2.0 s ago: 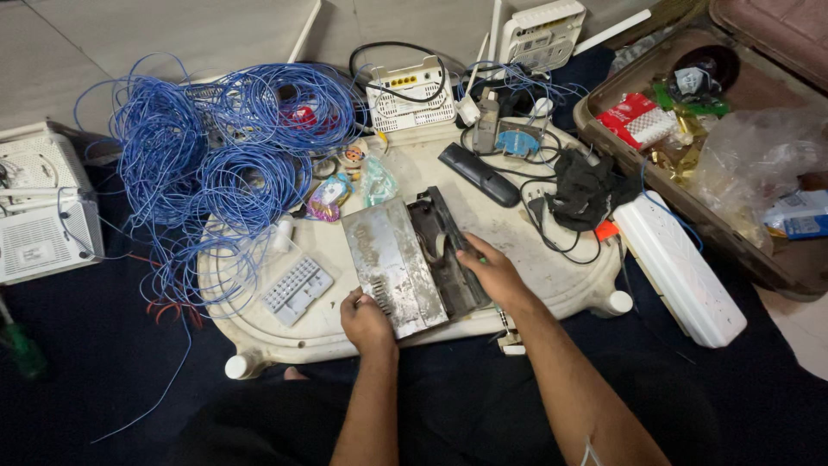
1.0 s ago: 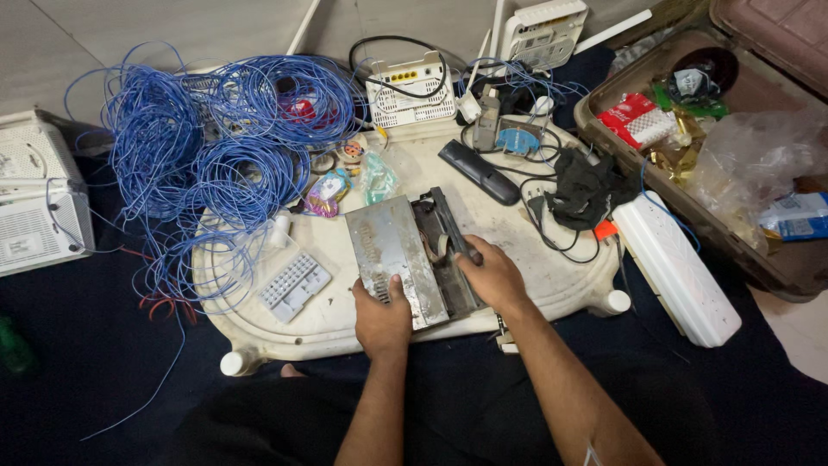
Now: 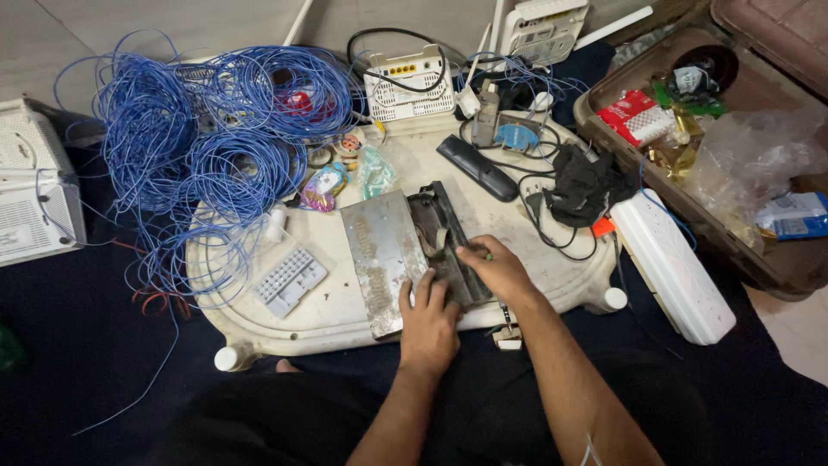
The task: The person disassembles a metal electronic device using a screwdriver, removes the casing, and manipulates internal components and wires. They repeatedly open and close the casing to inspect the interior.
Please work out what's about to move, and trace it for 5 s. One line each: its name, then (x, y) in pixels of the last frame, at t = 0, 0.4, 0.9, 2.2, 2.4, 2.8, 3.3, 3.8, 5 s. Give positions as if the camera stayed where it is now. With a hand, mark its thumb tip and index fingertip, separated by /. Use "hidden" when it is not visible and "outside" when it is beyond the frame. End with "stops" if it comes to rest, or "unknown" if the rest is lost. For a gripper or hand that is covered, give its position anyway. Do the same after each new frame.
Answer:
grey vented metal cover: (387, 261) (387, 261) (387, 261) (394, 265) (408, 263) (414, 258) (415, 266) (423, 271) (429, 289)
black plastic front panel: (458, 237) (462, 238) (458, 239) (459, 247) (460, 247) (463, 245) (463, 246) (471, 255) (473, 274)
green-handled screwdriver: (502, 306) (510, 301) (500, 294) (492, 295) (496, 298) (500, 296) (501, 291) (509, 317) (487, 262)
left hand: (455, 318)/(456, 309) (455, 318)/(460, 308) (456, 317)/(461, 308) (383, 276)/(351, 275) (402, 278)/(381, 270) (409, 278)/(391, 262) (397, 264)/(382, 256) (408, 267)/(396, 253) (380, 257)/(391, 252)
right hand: (461, 252)/(468, 249) (467, 250)/(469, 243) (462, 252)/(465, 244) (453, 252)/(458, 224) (455, 254)/(458, 226) (461, 251)/(462, 223) (462, 256)/(464, 226) stops

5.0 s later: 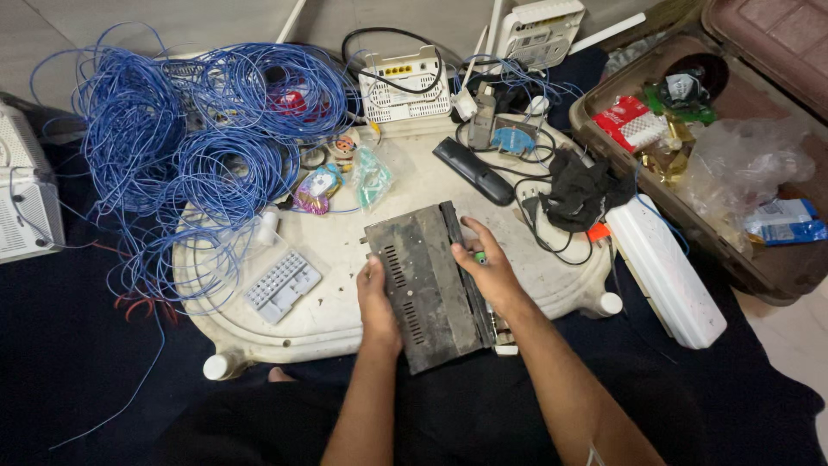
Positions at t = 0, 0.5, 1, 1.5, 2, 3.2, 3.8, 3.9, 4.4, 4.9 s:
grey vented metal cover: (424, 290) (431, 318) (434, 326) (437, 326) (433, 321) (441, 322) (440, 323) stops
black plastic front panel: (468, 274) (467, 292) (470, 304) (470, 306) (469, 304) (481, 302) (482, 309) (481, 308) (482, 308) (482, 317)
green-handled screwdriver: (483, 263) (475, 268) (481, 288) (482, 299) (485, 300) hidden hidden hidden hidden (476, 269)
left hand: (375, 257)/(385, 252) (437, 233)/(417, 208) (436, 245)/(431, 235) (434, 248)/(431, 236) (391, 248)/(384, 253) (446, 266)/(423, 252) (435, 272)/(418, 254) (438, 273)/(421, 253) (413, 243)/(413, 242) (424, 267)/(418, 253)
right hand: (456, 250)/(464, 223) (445, 262)/(445, 239) (449, 238)/(438, 236) (441, 239)/(433, 233) (454, 232)/(433, 237) (477, 231)/(450, 238) (479, 236)/(458, 240) (476, 238)/(456, 240) (477, 236)/(457, 240) (440, 270)/(441, 248)

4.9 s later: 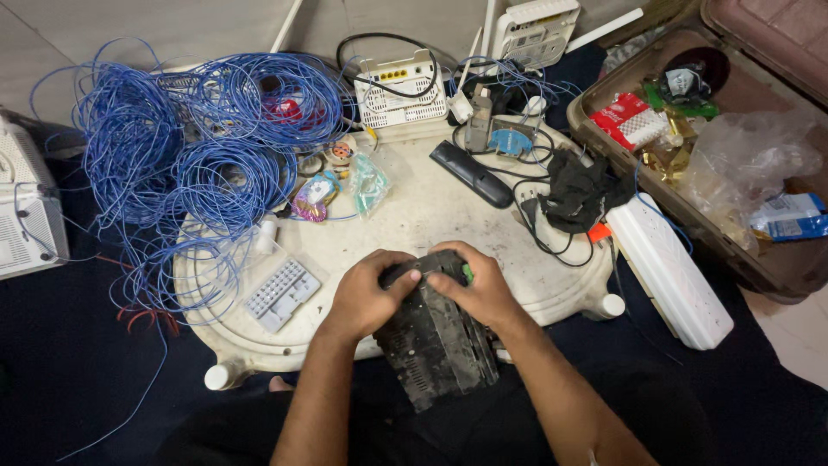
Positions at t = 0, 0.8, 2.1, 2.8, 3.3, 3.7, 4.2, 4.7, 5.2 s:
grey vented metal cover: (428, 333) (431, 332) (435, 294) (433, 304) (427, 291) (429, 282) (440, 256) (440, 258) (428, 256)
black plastic front panel: (475, 324) (477, 321) (477, 300) (478, 306) (487, 274) (495, 267) (490, 256) (489, 258) (495, 254)
green-handled screwdriver: (468, 274) (472, 271) hidden (515, 341) (511, 339) (500, 342) (498, 319) (500, 289) (517, 274)
left hand: (415, 274)/(410, 260) (426, 276)/(419, 256) (427, 274)/(389, 257) (422, 333)/(390, 319) (380, 283)/(405, 298) (357, 257)/(351, 249) (436, 287)/(423, 239) (435, 279)/(425, 238) (420, 279)/(403, 239)
right hand: (431, 277)/(433, 255) (439, 274)/(443, 255) (481, 228)/(466, 239) (471, 273)/(482, 262) (503, 255)/(478, 254) (517, 250)/(484, 249) (502, 256)/(488, 236) (464, 280)/(478, 240) (470, 275)/(483, 236)

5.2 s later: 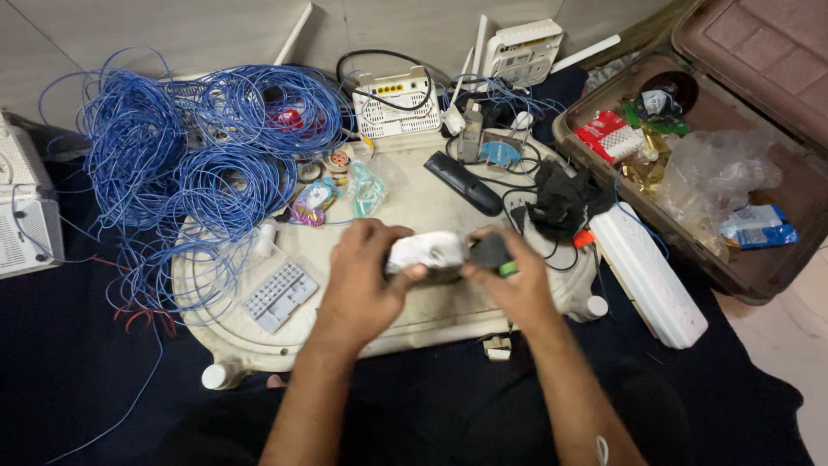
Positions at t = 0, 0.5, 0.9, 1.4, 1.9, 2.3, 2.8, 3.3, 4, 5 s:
grey vented metal cover: (426, 252) (414, 249) (422, 263) (434, 248) (421, 244) (412, 238) (427, 230) (429, 237) (442, 214) (468, 220)
dark metal device chassis: (439, 276) (422, 274) (429, 278) (439, 281) (422, 277) (418, 282) (430, 273) (446, 265) (439, 253) (462, 259)
black plastic front panel: (488, 252) (475, 249) (480, 269) (478, 277) (494, 268) (490, 267) (506, 254) (501, 254) (511, 241) (505, 248)
green-handled screwdriver: (508, 271) (498, 266) (496, 270) (493, 276) (502, 290) (509, 302) (517, 316) (517, 311) stops
left hand: (419, 273)/(403, 235) (404, 269)/(390, 229) (430, 276)/(415, 244) (438, 261)/(427, 228) (394, 262)/(386, 226) (379, 242)/(371, 217) (403, 240)/(387, 210) (432, 254)/(414, 222) (336, 291)/(334, 286) (457, 222)/(454, 207)
right hand: (464, 272)/(476, 236) (445, 272)/(463, 223) (449, 281)/(459, 251) (450, 281)/(466, 264) (460, 271)/(480, 268) (457, 276)/(478, 270) (472, 262)/(491, 260) (470, 258)/(486, 240) (479, 244)/(494, 233) (473, 255)/(486, 236)

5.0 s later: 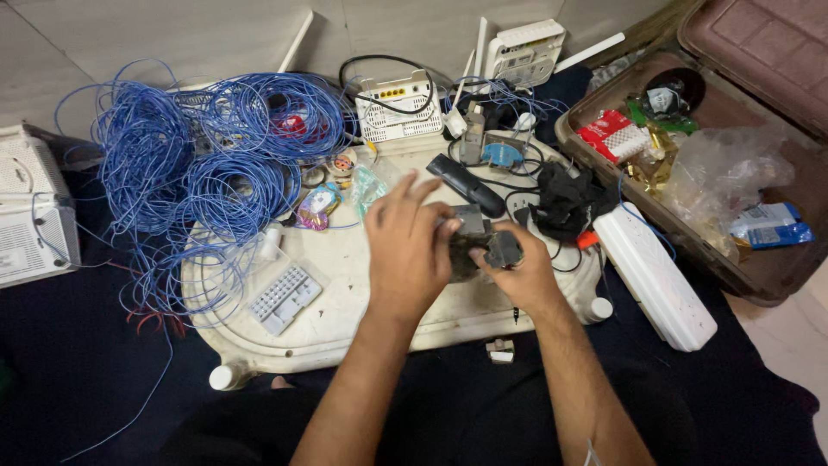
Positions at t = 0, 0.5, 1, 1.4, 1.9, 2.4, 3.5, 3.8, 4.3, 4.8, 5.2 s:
grey vented metal cover: (466, 223) (444, 239) (430, 241) (371, 237) (370, 256) (366, 269) (421, 256) (423, 254) (426, 257) (421, 258) (431, 255)
dark metal device chassis: (461, 261) (451, 263) (446, 262) hidden hidden hidden (444, 288) (423, 305) (432, 300) (423, 317) (442, 314)
black plastic front panel: (503, 250) (476, 268) (491, 270) (485, 262) (490, 257) (485, 266) (459, 287) (472, 280) (486, 280) (505, 266) (505, 266)
green-handled screwdriver: (515, 311) (495, 272) (501, 271) (505, 270) (511, 265) (514, 270) hidden hidden hidden (456, 353) (466, 338)
left hand: (450, 225)/(446, 210) (431, 200)/(423, 196) (397, 187)/(390, 183) (457, 231)/(457, 220) (460, 262)/(457, 252) (455, 276)/(452, 264) (368, 267)/(364, 269) (389, 276)/(380, 270) (384, 276)/(375, 273) (367, 263)/(362, 265) (370, 263)/(365, 266)
right hand: (472, 257)/(484, 238) (453, 271)/(465, 251) (457, 271)/(477, 254) (471, 267)/(478, 243) (454, 279)/(478, 246) (461, 291)/(473, 251) (439, 331)/(422, 312) (450, 321)/(440, 306) (497, 299)/(474, 268) (430, 293)/(431, 287) (448, 270)/(445, 280)

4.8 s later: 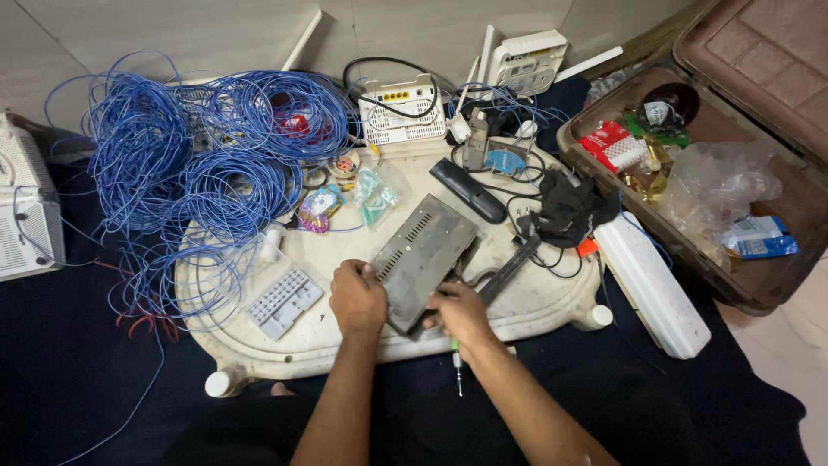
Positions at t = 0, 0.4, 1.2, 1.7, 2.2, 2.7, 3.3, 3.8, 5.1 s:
grey vented metal cover: (422, 261) (431, 259) (422, 268) (412, 264) (408, 264) (394, 260) (394, 251) (391, 259) (391, 259)
dark metal device chassis: (424, 321) (443, 318) (450, 300) (443, 283) (439, 286) (440, 271) stops
black plastic front panel: (507, 272) (507, 272) (507, 272) (507, 272) (507, 272) (507, 272) (515, 267) (507, 277) (473, 270)
green-handled screwdriver: (457, 357) (466, 342) (474, 360) (479, 373) (514, 355) (525, 355) hidden hidden hidden
left hand: (370, 265)/(364, 267) (373, 265)/(367, 268) (364, 273)/(357, 278) (358, 274)/(352, 281) (351, 274)/(346, 281) (338, 277)/(332, 281) (413, 276)/(405, 271) (445, 318)/(445, 314) (438, 332)/(434, 329)
right hand: (432, 297)/(431, 290) (450, 274)/(446, 284) (449, 293)/(460, 290) (433, 295)/(442, 288) (431, 339)/(435, 326) (443, 337)/(448, 334) (485, 276)/(495, 270) (492, 284)/(512, 281) (469, 265)/(479, 243)

